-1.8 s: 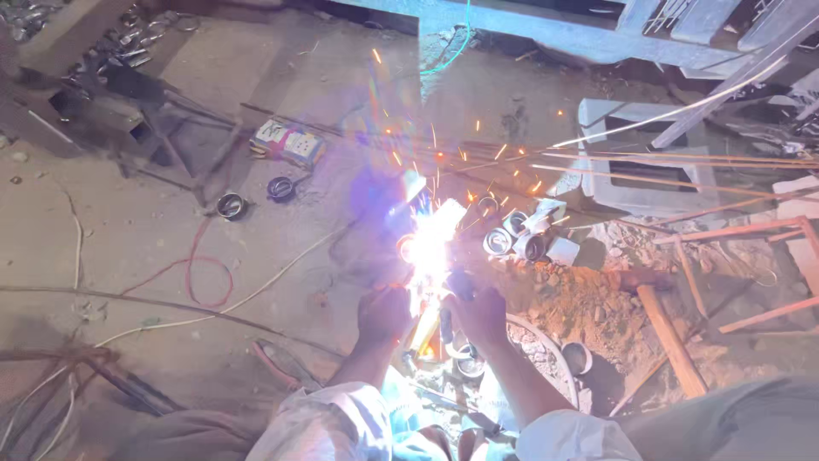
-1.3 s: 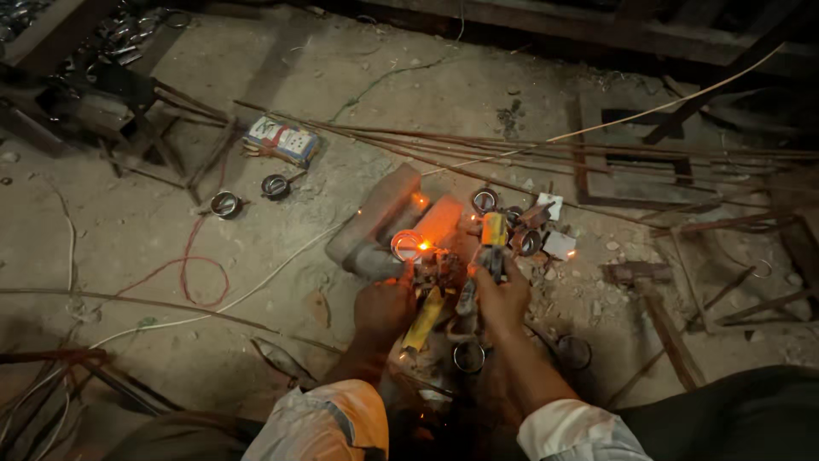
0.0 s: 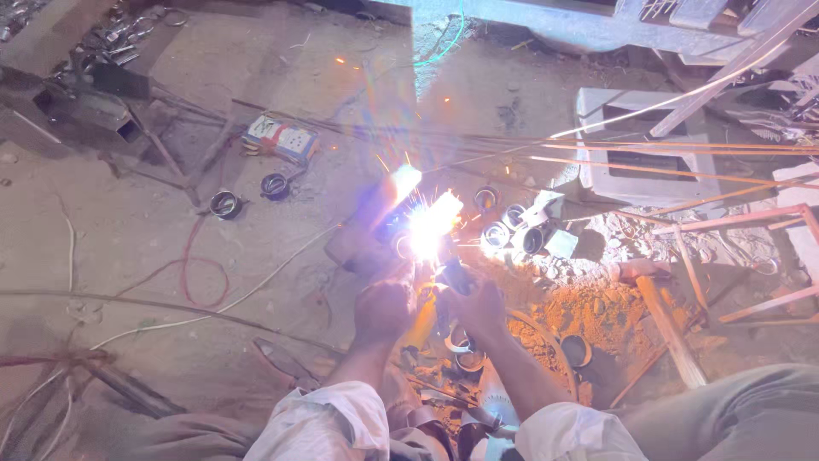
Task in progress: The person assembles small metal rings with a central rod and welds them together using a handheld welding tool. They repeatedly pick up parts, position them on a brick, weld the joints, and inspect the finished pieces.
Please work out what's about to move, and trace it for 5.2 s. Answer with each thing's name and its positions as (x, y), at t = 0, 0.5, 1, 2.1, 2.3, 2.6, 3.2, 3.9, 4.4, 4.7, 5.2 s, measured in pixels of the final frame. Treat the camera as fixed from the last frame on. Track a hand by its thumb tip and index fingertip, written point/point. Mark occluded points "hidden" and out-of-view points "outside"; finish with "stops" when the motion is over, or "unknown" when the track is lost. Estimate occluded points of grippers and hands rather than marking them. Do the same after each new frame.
yellow and black welding electrode holder: (453, 277) (524, 258) (531, 299) hidden hidden (549, 368) stops
small metal ring with central rod: (408, 246) (412, 244) (413, 245) (421, 248) (417, 247) (411, 241) (394, 232) (457, 278) (446, 269) (446, 282) (424, 265)
metal ring jig with square plate: hidden hidden hidden hidden hidden hidden (416, 261) (468, 308) (478, 293) (485, 292) (490, 270)
left hand: (414, 292)/(408, 284) (413, 287)/(412, 260) (407, 268)/(403, 261) (409, 249)/(410, 248) (414, 237)/(412, 235) (405, 223)/(414, 213) (403, 240)/(400, 219) (460, 296)/(462, 273) (462, 288)/(461, 251) (462, 291)/(474, 241) (466, 282)/(441, 230)
right hand: (441, 290)/(452, 273) (500, 273)/(503, 274) (510, 307)/(528, 314) (518, 272)/(574, 259) (515, 259)/(566, 238) (517, 219)/(562, 187) (489, 252)/(486, 217) (488, 302)/(479, 291) (498, 283)/(501, 268) (504, 283)/(505, 268) (508, 263)/(511, 249)

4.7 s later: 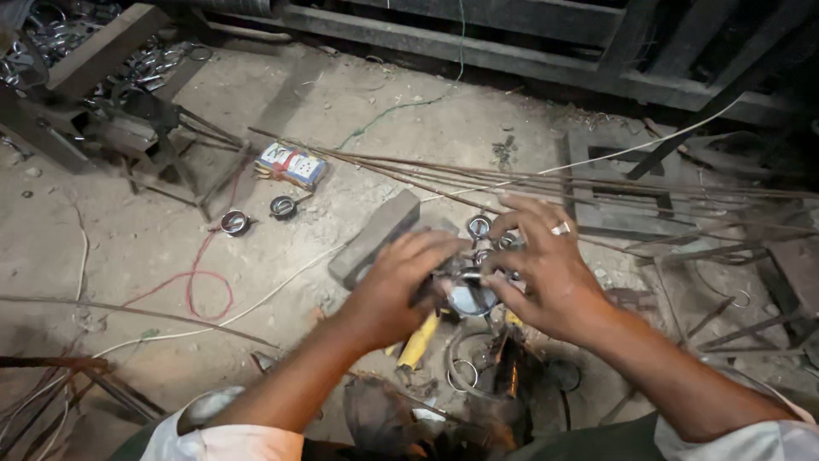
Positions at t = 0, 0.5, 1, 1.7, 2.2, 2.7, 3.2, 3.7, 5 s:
small metal ring with central rod: (435, 282) (415, 263) (435, 276) (437, 282) (414, 261) (394, 253) (390, 242) (387, 247) (380, 254)
metal ring jig with square plate: (471, 293) (475, 275) (475, 280) (476, 283) (485, 270) (476, 293) (496, 294) (503, 280) (519, 264)
left hand: (449, 291)/(462, 245) (453, 280)/(432, 232) (446, 292)/(456, 259) (465, 310)/(464, 255) (436, 258)/(437, 242) (417, 245)/(424, 218) (407, 241)/(412, 214) (409, 247)/(413, 220) (398, 257)/(408, 228)
right hand: (489, 287)/(491, 274) (493, 268)/(496, 256) (495, 272)/(496, 264) (492, 271)/(492, 259) (503, 264)/(506, 253) (506, 290)/(501, 275) (504, 286)/(504, 271) (512, 274)/(518, 265) (580, 210)/(568, 181)

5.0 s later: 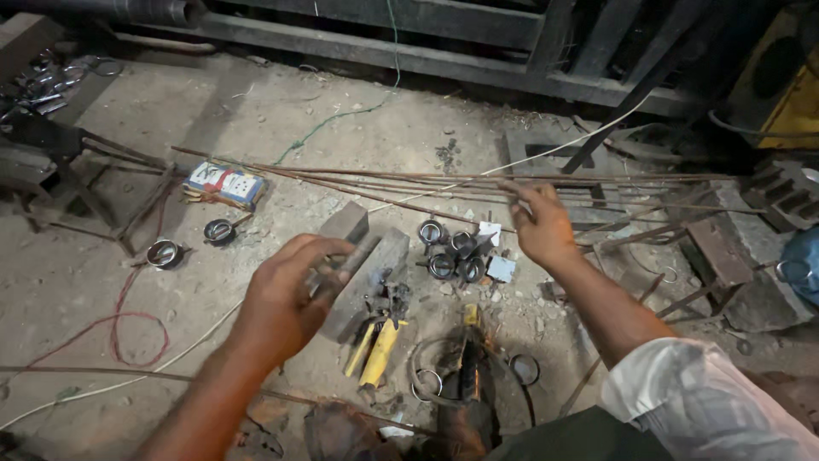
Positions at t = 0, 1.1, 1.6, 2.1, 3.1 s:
small metal ring with central rod: (322, 277) hidden hidden (134, 297) (134, 297)
small shiny metal ring with central rod: (219, 232) (219, 232) (219, 232) (232, 231) (427, 280)
left hand: (340, 279)/(348, 247) (199, 290)/(189, 275) (217, 247)/(203, 229) (233, 237)/(231, 232) (426, 319)/(383, 233)
right hand: (517, 209)/(503, 183) (526, 286)/(504, 266) (529, 292)/(515, 283) (535, 294)/(520, 284) (476, 287)/(469, 275)

